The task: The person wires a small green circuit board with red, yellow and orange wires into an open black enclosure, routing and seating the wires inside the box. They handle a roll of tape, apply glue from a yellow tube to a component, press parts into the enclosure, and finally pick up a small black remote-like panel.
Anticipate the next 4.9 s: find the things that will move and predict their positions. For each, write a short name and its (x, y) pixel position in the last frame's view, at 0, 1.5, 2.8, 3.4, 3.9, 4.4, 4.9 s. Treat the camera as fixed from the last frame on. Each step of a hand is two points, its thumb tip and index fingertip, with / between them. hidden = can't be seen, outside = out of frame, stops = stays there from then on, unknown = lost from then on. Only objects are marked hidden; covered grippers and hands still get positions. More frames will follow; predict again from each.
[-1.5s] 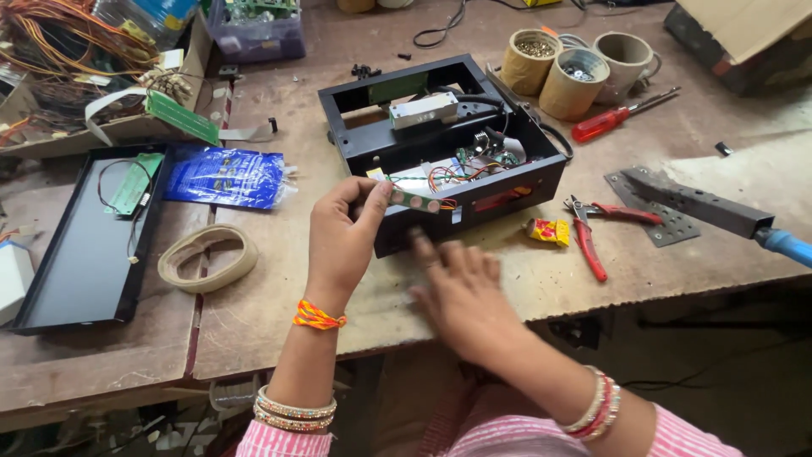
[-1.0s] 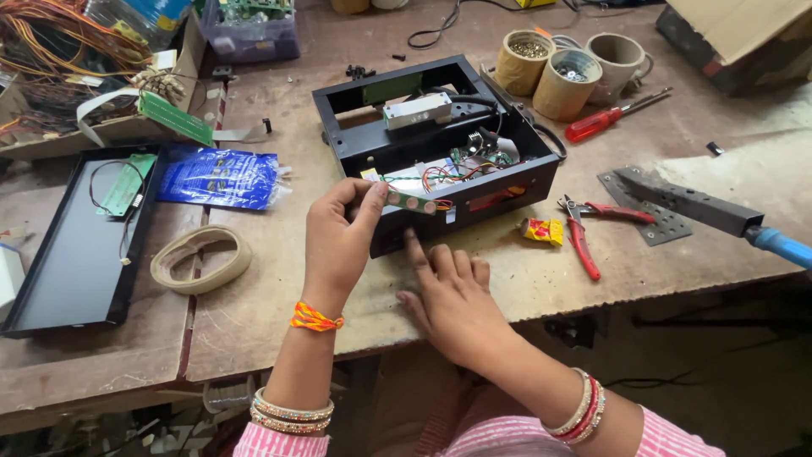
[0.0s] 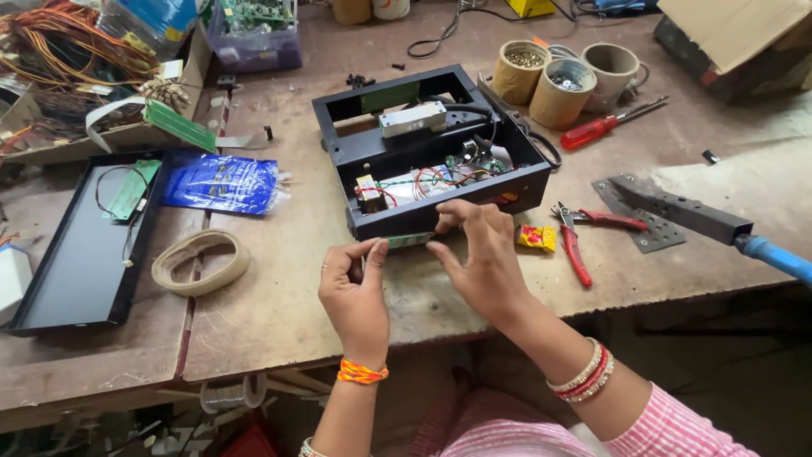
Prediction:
left hand: (386, 244)/(381, 248) (385, 243)/(338, 220) (389, 242)/(359, 227) (383, 240)/(356, 224) stops
right hand: (434, 243)/(443, 205) (446, 220)/(452, 179) (442, 224)/(447, 184) (450, 219)/(450, 161) (447, 225)/(442, 166) (436, 234)/(438, 162) (430, 232)/(437, 158)

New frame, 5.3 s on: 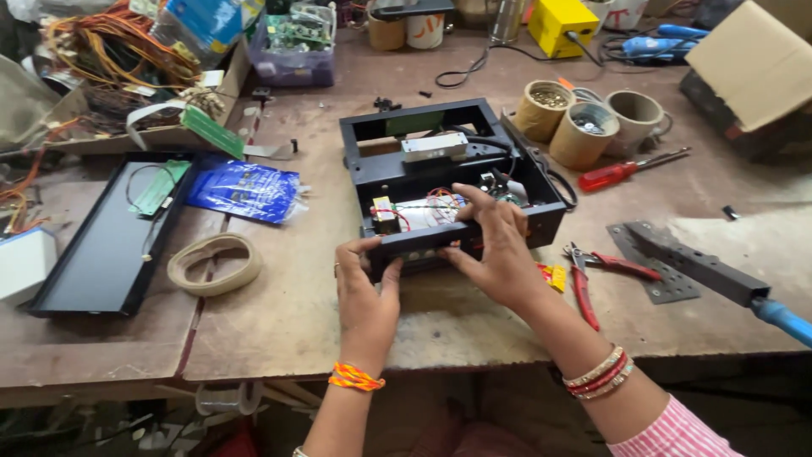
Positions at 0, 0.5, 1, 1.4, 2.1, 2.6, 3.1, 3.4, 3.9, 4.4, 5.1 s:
left hand: (397, 263)/(371, 243) (401, 265)/(373, 242) (400, 262)/(372, 243) (397, 260)/(369, 242) (381, 268)/(342, 253) (403, 267)/(365, 242) (411, 260)/(356, 233) (410, 257)/(386, 233) (409, 257)/(385, 238) (407, 258)/(383, 236) (406, 257)/(378, 236)
right hand: (449, 254)/(459, 191) (448, 254)/(460, 189) (447, 255)/(458, 191) (447, 256)/(456, 193) (487, 266)/(518, 215) (456, 257)/(470, 196) (448, 258)/(467, 195) (447, 256)/(467, 195) (446, 254)/(466, 195) (535, 265)/(554, 220) (555, 278)/(567, 242)

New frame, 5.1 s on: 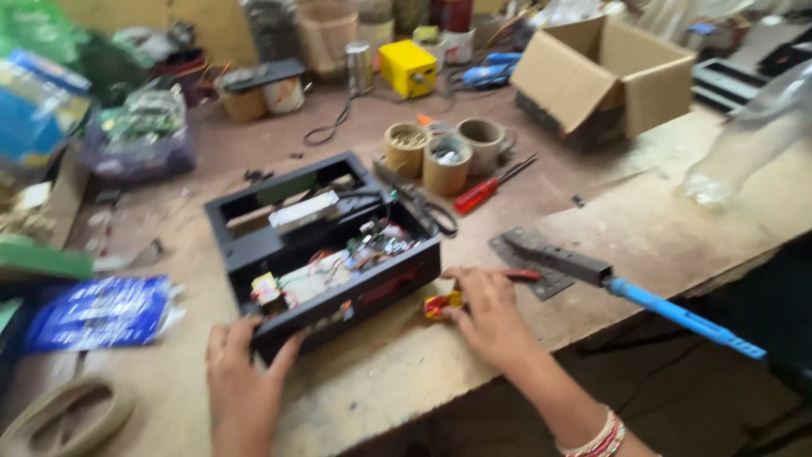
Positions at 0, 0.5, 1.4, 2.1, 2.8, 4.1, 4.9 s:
small green button circuit board: (317, 324) (329, 328) (317, 334) (325, 329) (333, 324) (332, 325) (334, 319)
yellow glue tube: (443, 305) (412, 318) (352, 332) (319, 348) (371, 310) (380, 305) (354, 342)
left hand: (295, 338)/(260, 324) (308, 341)/(273, 331) (309, 341)/(272, 324) (307, 351)/(272, 322) (307, 344)/(272, 320) stops
right hand: (447, 312)/(447, 276) (424, 314)/(412, 304) (347, 339)/(349, 325) (320, 353)/(321, 342) (364, 317)/(368, 309) (370, 310)/(381, 308) (350, 346)/(354, 338)

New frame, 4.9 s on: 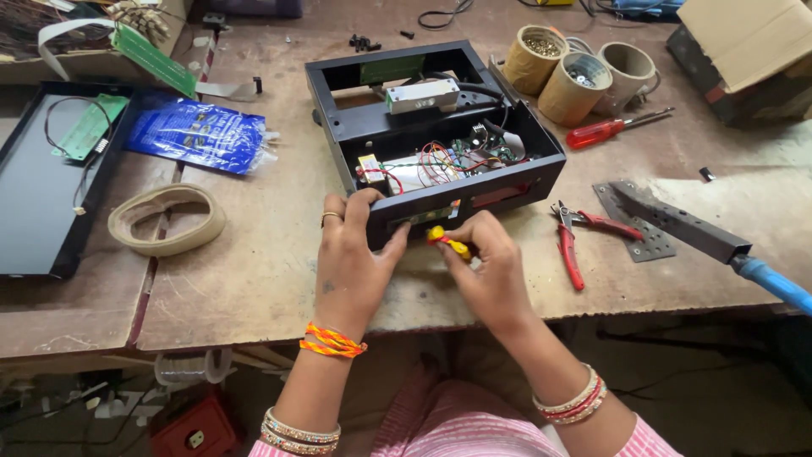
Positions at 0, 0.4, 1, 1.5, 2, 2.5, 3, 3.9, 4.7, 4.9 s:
yellow glue tube: (449, 242) (475, 233) (450, 238) (410, 244) (409, 248) (554, 192) (513, 240) (509, 270) (506, 296) (519, 290)
small black glue cap: hidden hidden hidden hidden hidden (355, 235) (436, 233) hidden (487, 278) hidden
left hand: (402, 228)/(376, 195) (404, 228)/(377, 196) (337, 208)/(342, 195) (331, 215)/(340, 203) (333, 218)/(336, 204) (370, 234)/(369, 212) (419, 224)/(427, 224) (486, 256)/(486, 248) (489, 277)/(496, 271) (481, 279)/(489, 276)
right hand: (445, 246)/(453, 239) (469, 236)/(478, 232) (449, 240)/(457, 234) (405, 249)/(413, 241) (408, 256)/(414, 247) (572, 199)/(559, 184) (517, 250)/(514, 232) (511, 259)/(500, 254) (518, 283)/(508, 253) (510, 299)/(534, 252)

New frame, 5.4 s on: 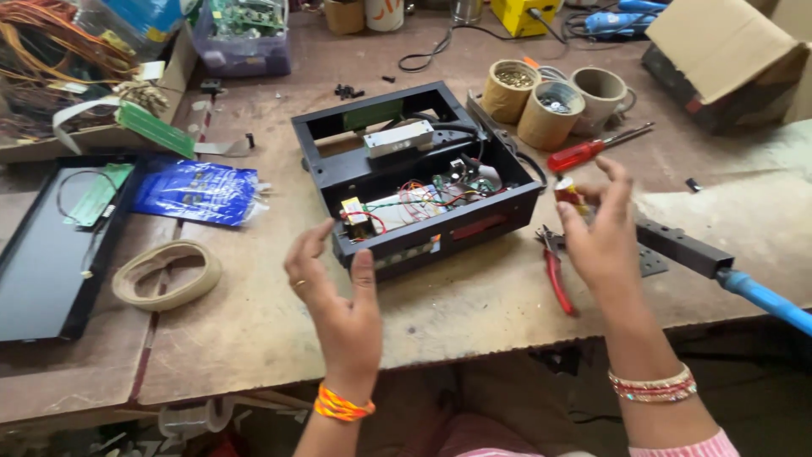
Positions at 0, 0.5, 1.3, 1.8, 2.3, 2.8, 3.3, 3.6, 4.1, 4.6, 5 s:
yellow glue tube: (571, 197) (585, 178) stops
open black electronics enclosure: (416, 176) (416, 176) (416, 176) (416, 176) (416, 176) (416, 176) (416, 176) (408, 166) (404, 184) stops
left hand: (370, 253)/(333, 227) (457, 309)/(452, 287) (431, 287)/(422, 263) (412, 291)/(406, 273) (383, 277)/(341, 254) (363, 245)/(319, 218) (343, 247)/(306, 221) (341, 246)/(298, 218) (312, 263)/(286, 229) (360, 275)/(326, 229) (358, 279)/(327, 240)
right hand: (564, 208)/(601, 167) (597, 250)/(542, 246) (566, 286)/(533, 285) (499, 339)/(491, 307) (511, 339)/(515, 314) (522, 318)/(511, 277) (538, 228)/(551, 230) (544, 156)/(537, 154) (550, 212)/(540, 206) (532, 206)/(525, 187) (518, 215)/(511, 189)

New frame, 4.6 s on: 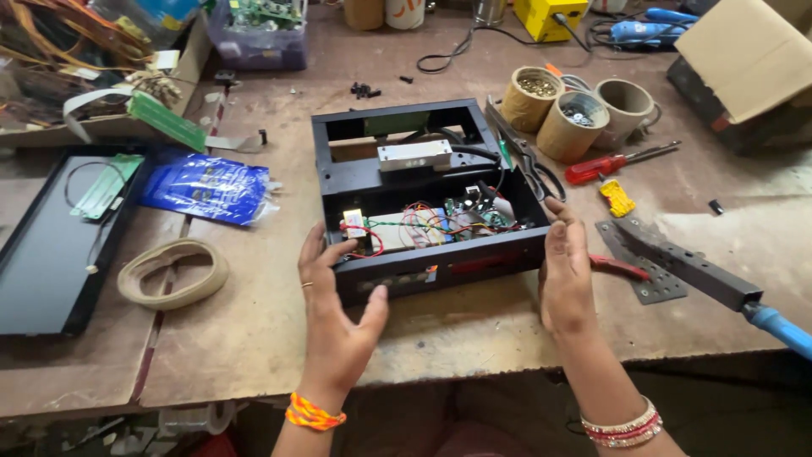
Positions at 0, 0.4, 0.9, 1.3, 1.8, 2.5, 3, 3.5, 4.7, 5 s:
left hand: (382, 290)/(350, 242) (378, 292)/(349, 253) (379, 291)/(348, 255) (380, 290)/(349, 255) (382, 286)/(351, 255) (390, 286)/(358, 256) (394, 288)/(360, 257) (393, 287)/(359, 257) (347, 275)/(368, 256) (329, 278)/(365, 256)
right hand: (561, 225)/(553, 203) (547, 234)/(539, 205) (430, 290)/(467, 240) (425, 284)/(442, 229) (489, 270)/(506, 248) (504, 271)/(505, 269) (566, 291)/(545, 282) (565, 307)/(546, 290) (377, 412)/(386, 347) (364, 411)/(375, 346)

